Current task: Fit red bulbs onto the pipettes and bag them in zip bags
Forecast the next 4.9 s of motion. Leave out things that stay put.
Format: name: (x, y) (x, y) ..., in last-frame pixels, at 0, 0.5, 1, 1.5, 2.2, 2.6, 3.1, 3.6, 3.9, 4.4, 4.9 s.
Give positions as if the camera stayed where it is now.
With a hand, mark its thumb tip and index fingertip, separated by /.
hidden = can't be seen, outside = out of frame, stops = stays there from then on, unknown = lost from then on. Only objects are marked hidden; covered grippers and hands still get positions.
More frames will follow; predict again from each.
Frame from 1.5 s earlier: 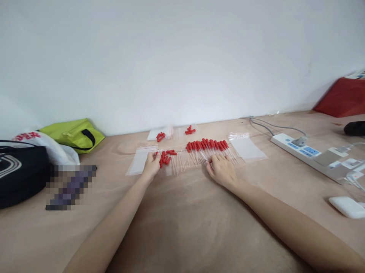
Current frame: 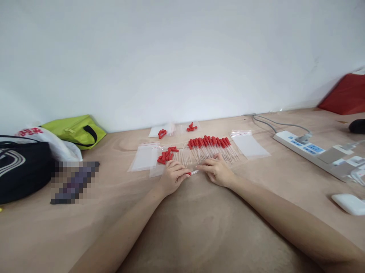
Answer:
red rubber bulb: (188, 174) (185, 176) (187, 177) (223, 140) hidden hidden hidden hidden hidden hidden hidden
red rubber bulb: hidden hidden hidden hidden hidden hidden (156, 161) (168, 156) (184, 167) (188, 168) (189, 170)
clear glass pipette: hidden hidden hidden hidden hidden hidden (187, 152) (206, 154) (210, 159) (200, 167) (200, 170)
left hand: (190, 174)/(191, 174) (191, 175)/(190, 176) (192, 177)/(192, 177) (172, 160)/(171, 155) (168, 159)/(164, 157) (168, 162)/(161, 158) (165, 163)/(159, 160) (175, 160)/(174, 154) (189, 171)/(185, 169) (190, 170)/(193, 166) (191, 171)/(194, 171)
right hand: (206, 169)/(196, 170) (203, 173)/(198, 175) (200, 174)/(197, 176) (221, 143)/(219, 145) (219, 145)/(220, 146) (191, 154)/(194, 156) (189, 153)/(191, 154) (208, 154)/(208, 156) (214, 162)/(209, 160) (206, 169)/(201, 168) (204, 171)/(198, 170)

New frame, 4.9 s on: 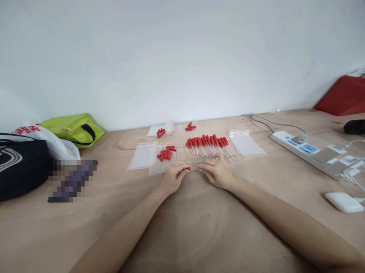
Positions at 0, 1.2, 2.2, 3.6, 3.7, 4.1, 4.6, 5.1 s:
red rubber bulb: (187, 169) (188, 176) (223, 140) hidden hidden hidden hidden hidden
red rubber bulb: hidden hidden hidden (171, 154) (176, 157) (187, 171) stops
clear glass pipette: hidden hidden hidden hidden (193, 152) (206, 169) (201, 171) (198, 170)
left hand: (189, 170)/(192, 170) (193, 176)/(193, 178) (164, 157)/(164, 152) (168, 157)/(169, 156) (171, 160)/(173, 158) (185, 176)/(186, 169) (189, 172)/(187, 171) (188, 169)/(191, 170)
right hand: (201, 170)/(196, 169) (198, 174)/(197, 177) (223, 144)/(223, 146) (193, 152)/(192, 153) (198, 154)/(197, 154) (215, 167)/(217, 168) (201, 169)/(205, 170) (199, 169)/(201, 170)

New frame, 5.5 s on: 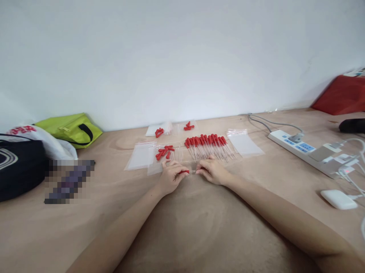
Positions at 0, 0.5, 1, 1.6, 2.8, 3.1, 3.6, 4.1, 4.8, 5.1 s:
red rubber bulb: (185, 172) (185, 174) (186, 176) (215, 142) hidden hidden hidden hidden hidden hidden
red rubber bulb: hidden hidden hidden hidden hidden (166, 155) (170, 159) (184, 165) (186, 170) (187, 172)
clear glass pipette: hidden hidden hidden hidden hidden hidden (200, 153) (195, 164) (196, 169) (197, 170)
left hand: (188, 171)/(189, 173) (189, 173)/(188, 174) (191, 175)/(190, 176) (170, 159)/(168, 153) (168, 158)/(169, 157) (168, 157)/(169, 155) (176, 159)/(175, 158) (183, 166)/(188, 164) (186, 171)/(189, 171) (187, 172)/(189, 173)
right hand: (197, 171)/(199, 172) (196, 170)/(200, 173) (194, 174)/(196, 175) (211, 145)/(212, 148) (181, 150)/(183, 148) (182, 152)/(184, 150) (205, 155)/(200, 154) (201, 166)/(199, 167) (200, 168)/(197, 170) (200, 168)/(198, 171)

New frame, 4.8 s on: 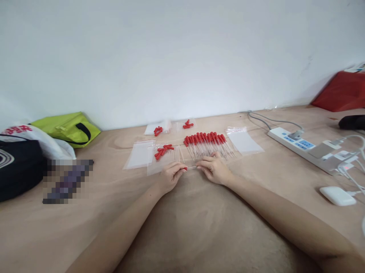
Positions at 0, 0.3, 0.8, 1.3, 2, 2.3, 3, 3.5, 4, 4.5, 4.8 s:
red rubber bulb: (185, 168) (186, 170) (184, 173) (186, 172) (227, 141) (226, 141) hidden hidden hidden hidden hidden
red rubber bulb: hidden hidden hidden hidden hidden hidden (155, 156) (162, 153) (181, 164) (183, 169) (181, 170)
clear glass pipette: hidden hidden hidden hidden hidden hidden hidden (191, 150) (195, 163) (194, 168) (193, 167)
left hand: (185, 170)/(188, 170) (186, 171)/(188, 172) (188, 174)/(189, 174) (188, 174)/(190, 171) (170, 161)/(169, 156) (166, 159)/(165, 153) (159, 157)/(158, 152) (165, 155)/(166, 150) (183, 166)/(185, 165) (186, 170)/(187, 169) (187, 173)/(185, 167)
right hand: (199, 167)/(196, 168) (199, 167)/(197, 169) (199, 171)/(197, 173) (196, 172)/(196, 173) (225, 143)/(225, 146) (223, 143)/(223, 144) (183, 152)/(184, 151) (194, 154)/(192, 150) (198, 166)/(195, 166) stops

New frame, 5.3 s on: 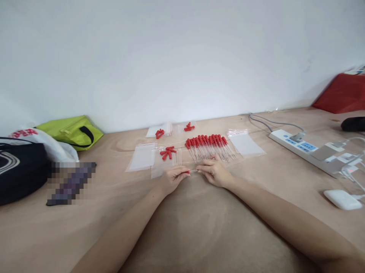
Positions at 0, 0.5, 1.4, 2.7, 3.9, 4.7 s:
red rubber bulb: (186, 172) (186, 173) (184, 173) (183, 144) stops
clear glass pipette: (196, 171) (197, 171) (195, 172) hidden (189, 155) (189, 155)
red rubber bulb: hidden hidden hidden (162, 156) (181, 164) (184, 169)
clear glass pipette: hidden hidden hidden hidden (198, 160) (194, 168)
left hand: (189, 174)/(190, 173) (191, 175)/(191, 175) (191, 173)/(190, 174) (165, 157)/(165, 155) (182, 165)/(185, 164) (185, 170)/(187, 171)
right hand: (200, 171)/(196, 171) (200, 170)/(198, 173) (193, 171)/(194, 174) (183, 153)/(185, 151) (207, 165)/(198, 162) (199, 170)/(192, 169)

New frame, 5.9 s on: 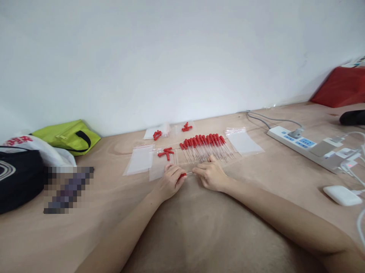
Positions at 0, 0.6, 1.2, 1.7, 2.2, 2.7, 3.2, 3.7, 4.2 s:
red rubber bulb: (182, 175) (184, 177) (186, 146) (183, 146) hidden hidden hidden hidden hidden
clear glass pipette: (193, 174) (194, 176) (190, 154) hidden hidden hidden hidden hidden hidden
red rubber bulb: hidden hidden hidden hidden (168, 158) (163, 157) (177, 168) (181, 168) (185, 172)
clear glass pipette: hidden hidden hidden hidden hidden (197, 153) (196, 163) (195, 165) (195, 169)
left hand: (185, 176)/(186, 177) (187, 177)/(188, 178) (167, 161)/(167, 157) (167, 162)/(166, 160) (169, 162)/(171, 159) (164, 159)/(163, 153) (180, 169)/(177, 168) (182, 169)/(180, 166) (185, 172)/(189, 171)
right hand: (199, 174)/(194, 175) (195, 175)/(191, 176) (190, 152)/(189, 148) (184, 151)/(186, 152) (180, 158)/(181, 160) (204, 159)/(198, 155) (203, 165)/(199, 165) (201, 167)/(197, 167) (200, 170)/(194, 170)

